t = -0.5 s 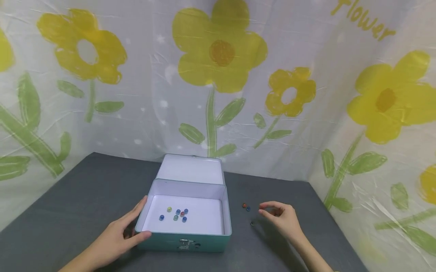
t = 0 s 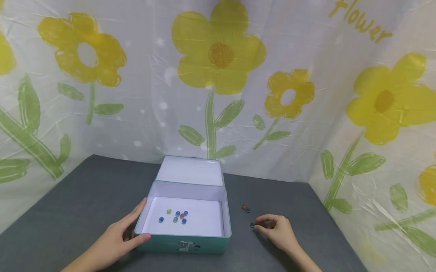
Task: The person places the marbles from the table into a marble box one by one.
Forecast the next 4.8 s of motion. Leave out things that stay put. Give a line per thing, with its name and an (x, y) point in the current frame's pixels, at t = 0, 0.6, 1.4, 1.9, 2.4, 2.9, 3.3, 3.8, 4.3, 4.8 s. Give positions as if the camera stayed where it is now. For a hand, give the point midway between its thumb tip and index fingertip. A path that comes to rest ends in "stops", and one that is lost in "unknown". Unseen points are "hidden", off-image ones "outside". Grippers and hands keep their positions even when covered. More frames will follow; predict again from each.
clear green glass marble: (252, 225) (252, 225) (254, 212) (253, 197) (236, 188) (216, 184) (206, 182) (194, 186) (190, 190) (185, 208)
right hand: (250, 224) (248, 225) (250, 213) (249, 199) (231, 189) (213, 185) (203, 183) (191, 186) (187, 189) (190, 185)

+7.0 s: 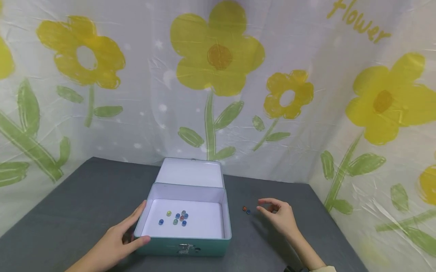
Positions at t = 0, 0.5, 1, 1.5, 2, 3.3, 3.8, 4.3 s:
blue glass marble: (248, 212) (248, 212) (247, 212) (248, 210) (246, 203) (212, 189) (200, 186) (191, 187)
right hand: (253, 206) (245, 211) (243, 212) (244, 210) (242, 203) (210, 189) (198, 186) (191, 187)

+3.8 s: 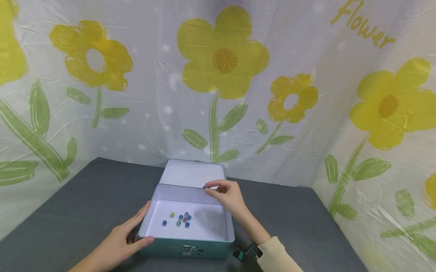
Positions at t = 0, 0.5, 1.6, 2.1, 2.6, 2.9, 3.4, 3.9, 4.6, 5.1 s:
blue glass marble: (204, 187) (197, 188) (191, 213) stops
red glass marble: (247, 211) (247, 211) (247, 211) (247, 211) (247, 211) (247, 211) (247, 211) (247, 212) (248, 208) (250, 200)
right hand: (202, 188) (194, 188) (203, 189) (223, 193) (244, 198) (243, 207) (242, 212) (242, 212) (245, 209) (246, 202)

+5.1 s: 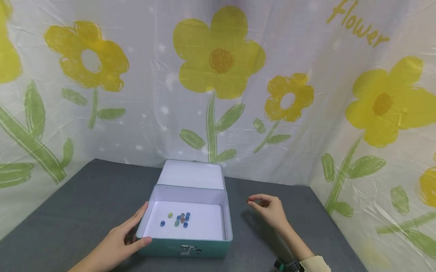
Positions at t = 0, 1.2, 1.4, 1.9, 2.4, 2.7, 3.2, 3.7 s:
red glass marble: (248, 199) (209, 187) (203, 186) (196, 188) (193, 191) (194, 191) (193, 220) hidden
right hand: (244, 201) (206, 188) (200, 187) (193, 188) stops

